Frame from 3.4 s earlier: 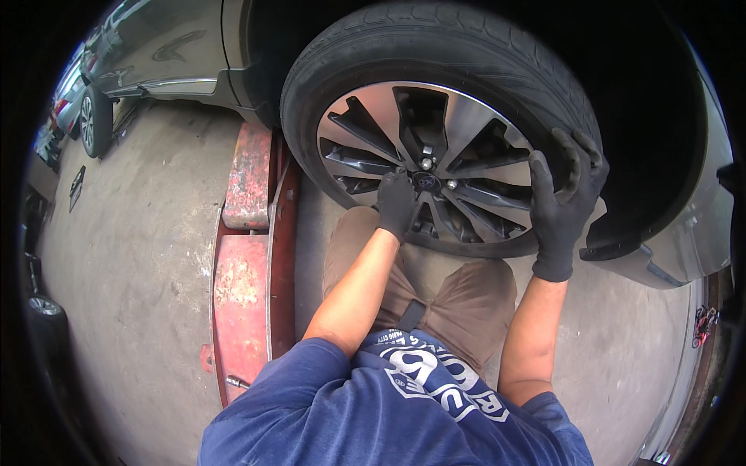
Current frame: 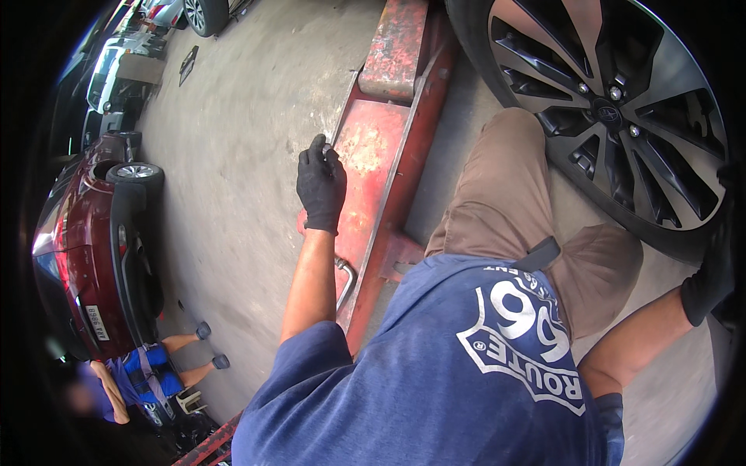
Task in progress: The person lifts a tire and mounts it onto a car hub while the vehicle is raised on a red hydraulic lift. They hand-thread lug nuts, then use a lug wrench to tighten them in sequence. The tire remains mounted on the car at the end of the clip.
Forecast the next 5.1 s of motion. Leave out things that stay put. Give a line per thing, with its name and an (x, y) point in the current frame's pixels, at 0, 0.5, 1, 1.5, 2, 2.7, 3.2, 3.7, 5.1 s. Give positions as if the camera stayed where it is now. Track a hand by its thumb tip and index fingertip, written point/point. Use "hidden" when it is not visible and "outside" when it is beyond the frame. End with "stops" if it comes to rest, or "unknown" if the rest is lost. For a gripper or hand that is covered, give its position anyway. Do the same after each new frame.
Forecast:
chrome lug nut: hidden hidden (391, 128) (571, 128) (582, 113) stops
left hand: (331, 154)/(324, 142) (355, 163)/(350, 155) (373, 124)/(395, 122) (563, 119)/(568, 124) (577, 104)/(581, 113) (582, 116)/(575, 117) (578, 114)/(573, 112) (579, 117)/(570, 117) (577, 110)/(581, 126)

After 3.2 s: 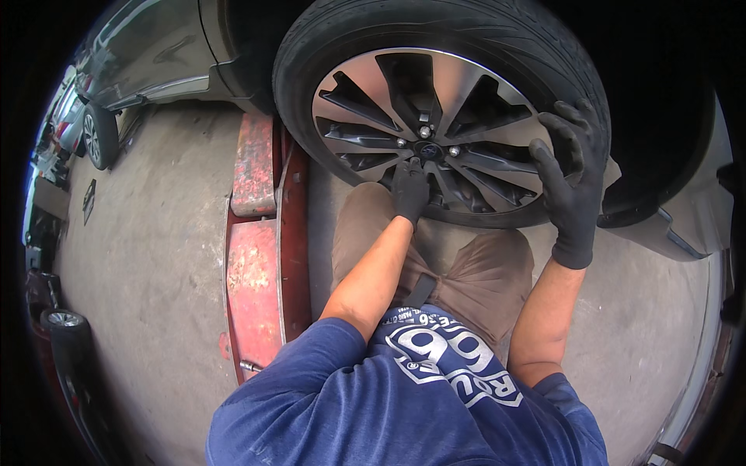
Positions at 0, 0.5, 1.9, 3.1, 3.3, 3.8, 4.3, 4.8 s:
chrome lug nut: (453, 150) (453, 150) (453, 150) (453, 150) (453, 150) (453, 152) (460, 152) (475, 142)
L-shaped lug wrench: (249, 367) (249, 367) (249, 367) (249, 367) (249, 367) (249, 367) (249, 367) (275, 386)
left hand: (416, 162)/(413, 162) (418, 164)/(413, 167) (413, 159)/(422, 170) (417, 162)/(425, 169) (419, 161)/(413, 167) (375, 172)/(381, 180) (275, 261)/(284, 270) (251, 363)/(251, 378)
right hand: (536, 147)/(544, 119) (535, 146)/(543, 118) (532, 148)/(542, 120) (529, 149)/(540, 121) (531, 147)/(544, 125) (457, 153)/(445, 153) (465, 150)/(446, 153) (477, 145)/(460, 142)

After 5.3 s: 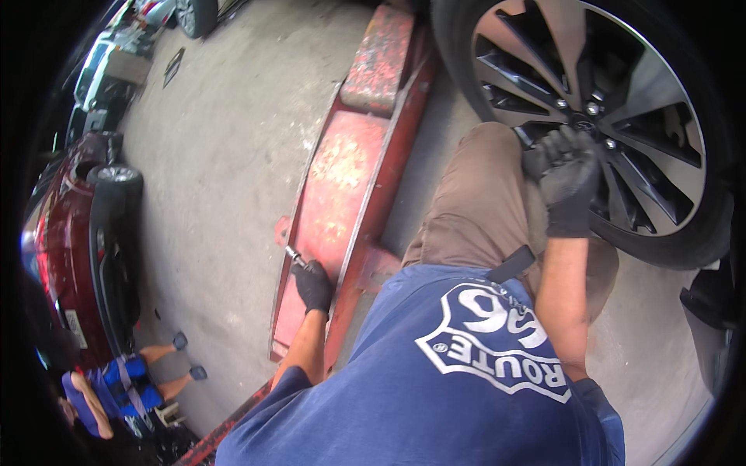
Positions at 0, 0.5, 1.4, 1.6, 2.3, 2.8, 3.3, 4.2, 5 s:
L-shaped lug wrench: (303, 264) (534, 191) (569, 190) (582, 186) (558, 139) (591, 209) (539, 152) (584, 212) (649, 183)
left hand: (313, 259)/(305, 266) (553, 196)/(547, 166) (575, 163)/(576, 172) (585, 161)/(581, 170) (548, 117)/(543, 94) (579, 222)/(593, 210) (468, 113)/(487, 124) (545, 254)/(562, 243) (602, 163)/(631, 159)
right hand: (583, 136)/(566, 131) (562, 191)/(540, 163) (550, 209)/(560, 194) (560, 190)/(571, 181) (584, 166)/(558, 146) (595, 233)/(617, 217) (536, 129)/(508, 120) (564, 183)/(598, 182) (646, 226)/(645, 213)

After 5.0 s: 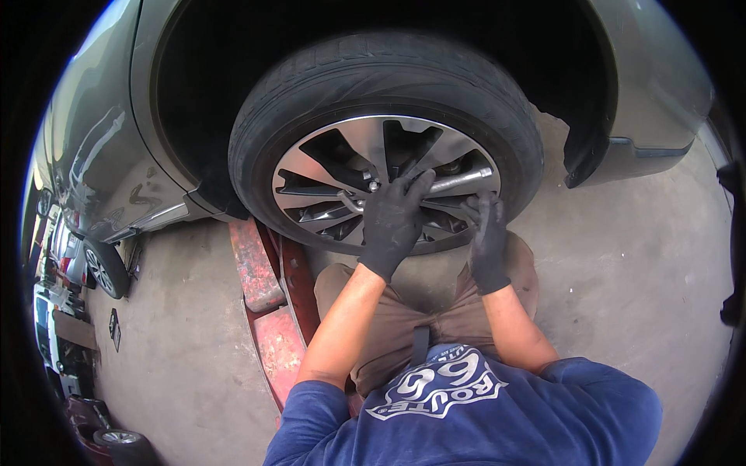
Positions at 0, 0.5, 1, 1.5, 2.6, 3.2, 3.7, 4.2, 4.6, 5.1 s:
L-shaped lug wrench: (434, 186) (428, 239) (441, 265) (447, 248) (448, 249) (414, 238) (369, 243) (442, 238) (429, 251) (357, 218)
left hand: (410, 209)/(421, 184) (416, 259)/(426, 245) (409, 284)/(406, 275) (407, 242)/(426, 246) (415, 242)/(421, 246) (417, 237)/(408, 248) (323, 240)/(339, 235) (474, 241)/(493, 215) (449, 294)/(449, 276) (381, 216)/(368, 195)
right hand: (481, 200)/(477, 192) (467, 245)/(468, 223) (434, 262)/(427, 264) (467, 228)/(457, 229) (506, 231)/(498, 229) (420, 269)/(431, 247) (382, 239)/(370, 238) (513, 225)/(521, 202) (392, 235)/(410, 226) (418, 219)/(404, 221)

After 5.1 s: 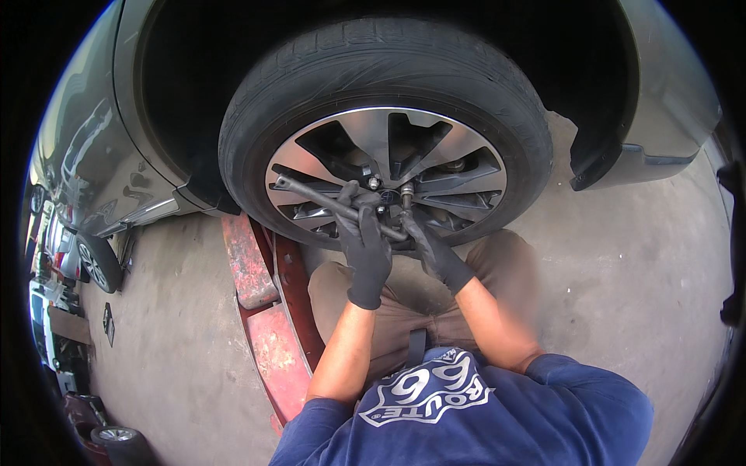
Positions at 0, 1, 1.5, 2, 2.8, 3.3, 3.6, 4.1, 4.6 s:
L-shaped lug wrench: (356, 216) (373, 249) (369, 213) (425, 245) (403, 244) (404, 252) (380, 246) (363, 233) (381, 229)
left hand: (381, 214)/(368, 191) (322, 245)/(335, 234) (354, 188)/(347, 165) (488, 247)/(495, 224) (375, 248)/(386, 237) (383, 235)/(393, 225) (324, 226)/(324, 215) (268, 208)/(276, 199) (315, 157)/(343, 194)
right hand: (419, 216)/(404, 218) (387, 230)/(379, 219) (501, 214)/(503, 186) (429, 247)/(442, 211) (400, 225)/(396, 220) (400, 220)/(399, 216) (399, 217)/(393, 216) (405, 214)/(397, 217) (420, 219)/(401, 217)

